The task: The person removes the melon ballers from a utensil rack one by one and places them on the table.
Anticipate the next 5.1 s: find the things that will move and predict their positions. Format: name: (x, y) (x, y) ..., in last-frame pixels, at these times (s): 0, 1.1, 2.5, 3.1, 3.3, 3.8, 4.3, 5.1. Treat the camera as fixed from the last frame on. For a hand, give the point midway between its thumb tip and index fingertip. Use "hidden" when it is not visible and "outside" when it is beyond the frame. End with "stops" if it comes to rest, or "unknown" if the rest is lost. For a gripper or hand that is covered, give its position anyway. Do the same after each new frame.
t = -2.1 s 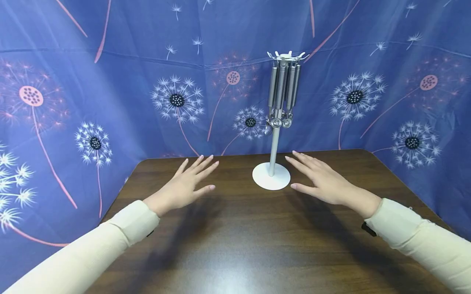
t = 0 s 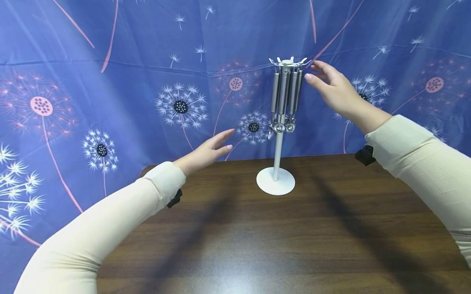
large steel scoop: (274, 105) (274, 105) (274, 105) (269, 105) (268, 106) (266, 102) (266, 109) (266, 132)
left hand: (238, 136) (261, 112) (278, 99) (275, 101) (274, 101) (272, 99) (272, 106) (274, 129)
right hand: (318, 63) (309, 53) stops

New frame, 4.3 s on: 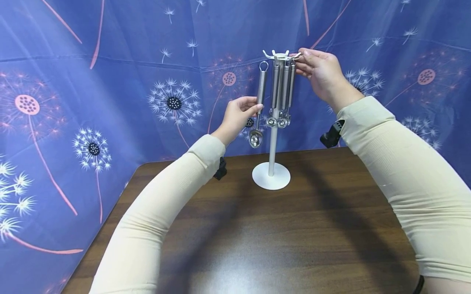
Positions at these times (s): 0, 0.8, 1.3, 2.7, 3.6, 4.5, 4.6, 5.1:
large steel scoop: (260, 105) (261, 127) (267, 144) (271, 161) (276, 184) (286, 210) (286, 213) (287, 222)
left hand: (266, 101) (268, 125) (275, 143) (278, 161) (283, 180) (293, 207) (293, 210) (292, 216)

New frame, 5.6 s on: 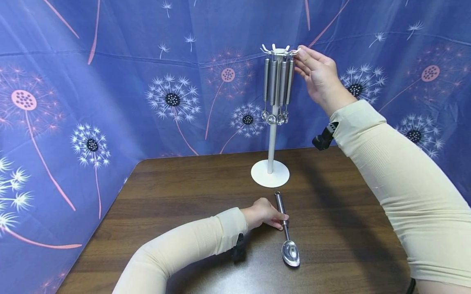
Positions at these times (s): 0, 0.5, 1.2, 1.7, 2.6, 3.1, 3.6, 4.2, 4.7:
left hand: (292, 221) (290, 220) (291, 222) (291, 222) (277, 196) (274, 175) (272, 161) (266, 140) (265, 117)

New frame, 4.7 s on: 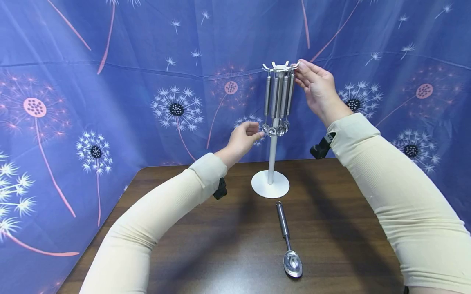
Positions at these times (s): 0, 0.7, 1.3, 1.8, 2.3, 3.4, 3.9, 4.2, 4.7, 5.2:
small steel melon baller: (267, 103) (267, 103) (267, 102) (264, 102) (261, 100) (256, 115) (255, 122) (254, 128) (258, 136) (263, 156)
left hand: (266, 127) (270, 98) (271, 96) (270, 97) (266, 96) (262, 113) (261, 120) (260, 125) (264, 133) (270, 153)

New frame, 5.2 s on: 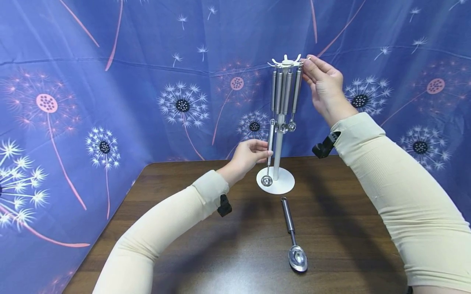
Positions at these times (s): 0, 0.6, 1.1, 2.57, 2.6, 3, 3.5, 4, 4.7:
small steel melon baller: (269, 152) (266, 177) (268, 201) (274, 228) (274, 228) (275, 226) stops
left hand: (276, 149) (272, 175) (274, 199) (279, 225) stops

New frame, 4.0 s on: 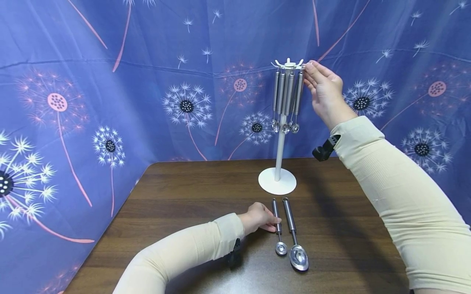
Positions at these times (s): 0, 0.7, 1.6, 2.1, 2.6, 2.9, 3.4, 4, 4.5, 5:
left hand: (283, 223) (283, 223) (275, 215) (270, 204) (268, 196) (265, 191) (264, 163) (272, 127) (277, 99) (278, 93)

